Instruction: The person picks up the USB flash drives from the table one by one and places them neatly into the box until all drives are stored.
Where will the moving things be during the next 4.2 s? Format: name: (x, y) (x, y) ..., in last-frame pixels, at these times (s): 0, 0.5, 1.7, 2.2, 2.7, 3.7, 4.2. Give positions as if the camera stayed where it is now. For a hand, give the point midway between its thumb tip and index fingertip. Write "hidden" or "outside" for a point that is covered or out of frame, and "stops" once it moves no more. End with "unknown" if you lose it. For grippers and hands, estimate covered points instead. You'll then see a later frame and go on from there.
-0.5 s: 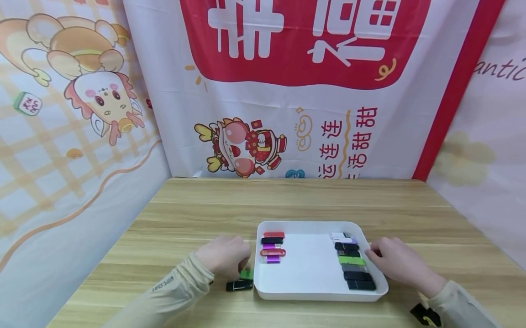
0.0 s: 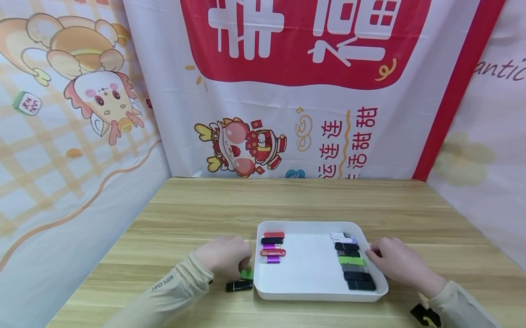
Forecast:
green USB flash drive: (246, 274) (247, 272) (247, 271) (247, 270) (248, 268) (247, 266) (240, 248)
left hand: (235, 272) (235, 272) (236, 275) (237, 274) (239, 274) (236, 272) (227, 254)

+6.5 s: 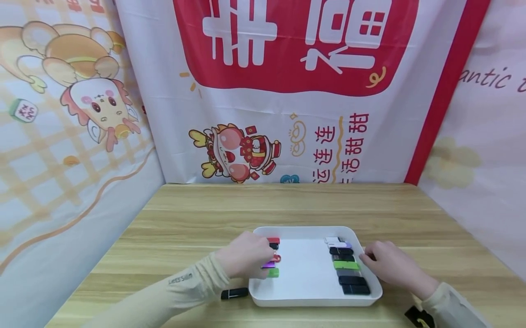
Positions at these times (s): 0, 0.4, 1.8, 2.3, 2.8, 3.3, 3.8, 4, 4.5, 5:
black USB flash drive: (234, 293) (234, 293) (238, 295) (237, 296) (235, 296) (230, 280) (234, 265) (240, 263) (262, 265) (270, 270)
left hand: (259, 267) (239, 268) (227, 298) (224, 298) (221, 297) (217, 282) (219, 267) (227, 266) (248, 267) (256, 271)

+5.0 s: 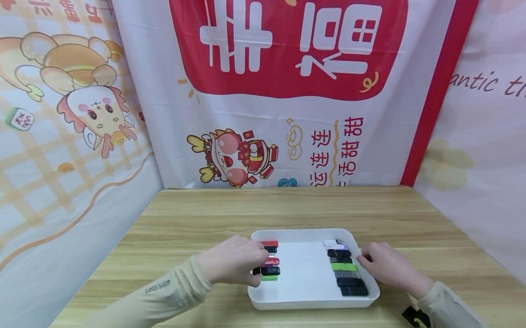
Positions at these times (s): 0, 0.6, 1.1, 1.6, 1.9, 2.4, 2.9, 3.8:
black USB flash drive: (267, 271) (270, 278) (270, 282) (270, 283) (270, 283) (266, 283) stops
left hand: (253, 271) (256, 278) (253, 281) (256, 282) (261, 280) (259, 258) (248, 247) (241, 236)
right hand: (355, 263) (354, 262) (355, 262) (355, 263) (356, 264) (356, 259) (357, 247) (362, 226)

